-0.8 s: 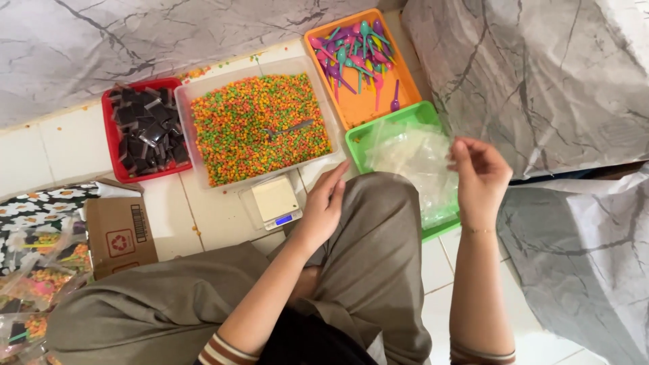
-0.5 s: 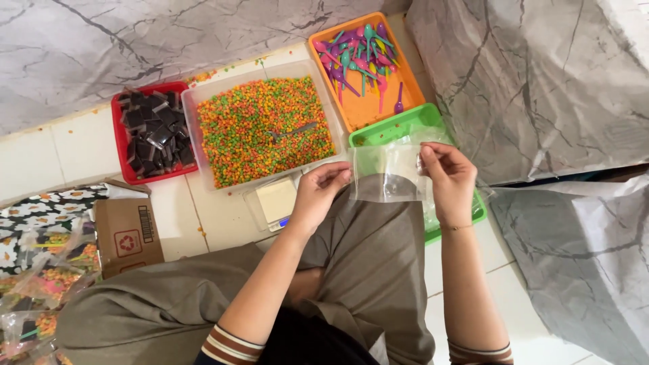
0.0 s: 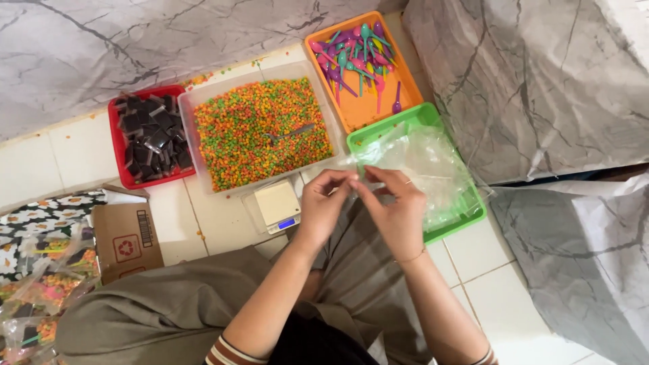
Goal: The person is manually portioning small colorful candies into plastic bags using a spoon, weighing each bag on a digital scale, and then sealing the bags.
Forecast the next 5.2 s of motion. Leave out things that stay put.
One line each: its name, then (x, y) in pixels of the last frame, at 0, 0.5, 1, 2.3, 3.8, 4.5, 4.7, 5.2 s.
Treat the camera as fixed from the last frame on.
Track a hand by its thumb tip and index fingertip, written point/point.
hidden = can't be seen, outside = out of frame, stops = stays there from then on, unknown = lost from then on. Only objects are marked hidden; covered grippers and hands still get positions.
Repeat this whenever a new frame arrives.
small clear plastic bag: (352, 172) (331, 171) (364, 182) (356, 191) (354, 187) (342, 173) (329, 165) (319, 163)
purple plastic spoon: (398, 99) (398, 99) (398, 99) (398, 99) (398, 99) (398, 99) (402, 97) (389, 82)
left hand: (357, 176)/(355, 172) (366, 196)/(357, 192) (362, 208)/(359, 192) (376, 219)/(373, 209) (363, 222)/(348, 171) (362, 200)/(352, 143) (351, 191)/(335, 136) (345, 182)/(316, 129)
right hand: (356, 181)/(367, 168) (358, 192)/(359, 186) (365, 188)/(363, 191) (373, 202)/(370, 195) (372, 193)/(373, 189) (400, 116)/(398, 111) (396, 118)/(395, 117) (392, 97)/(408, 74)

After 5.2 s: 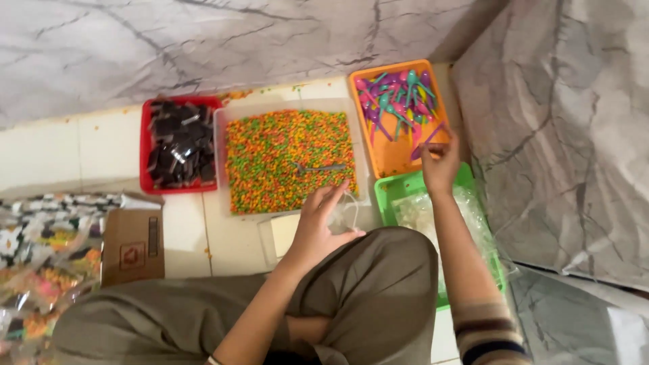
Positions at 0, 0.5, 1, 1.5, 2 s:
small clear plastic bag: (343, 214) (326, 241) (309, 251) (306, 250) (302, 258)
purple plastic spoon: (427, 143) (323, 258) (267, 303) (263, 298) (241, 307)
left hand: (364, 237)/(347, 181) (345, 260)/(328, 206) (332, 268)/(312, 218) (326, 268)/(311, 221) (319, 268)/(304, 223)
right hand: (422, 149)/(443, 131) (342, 229)/(386, 196) (321, 247)/(351, 213) (319, 249)/(339, 212) (313, 251)/(318, 244)

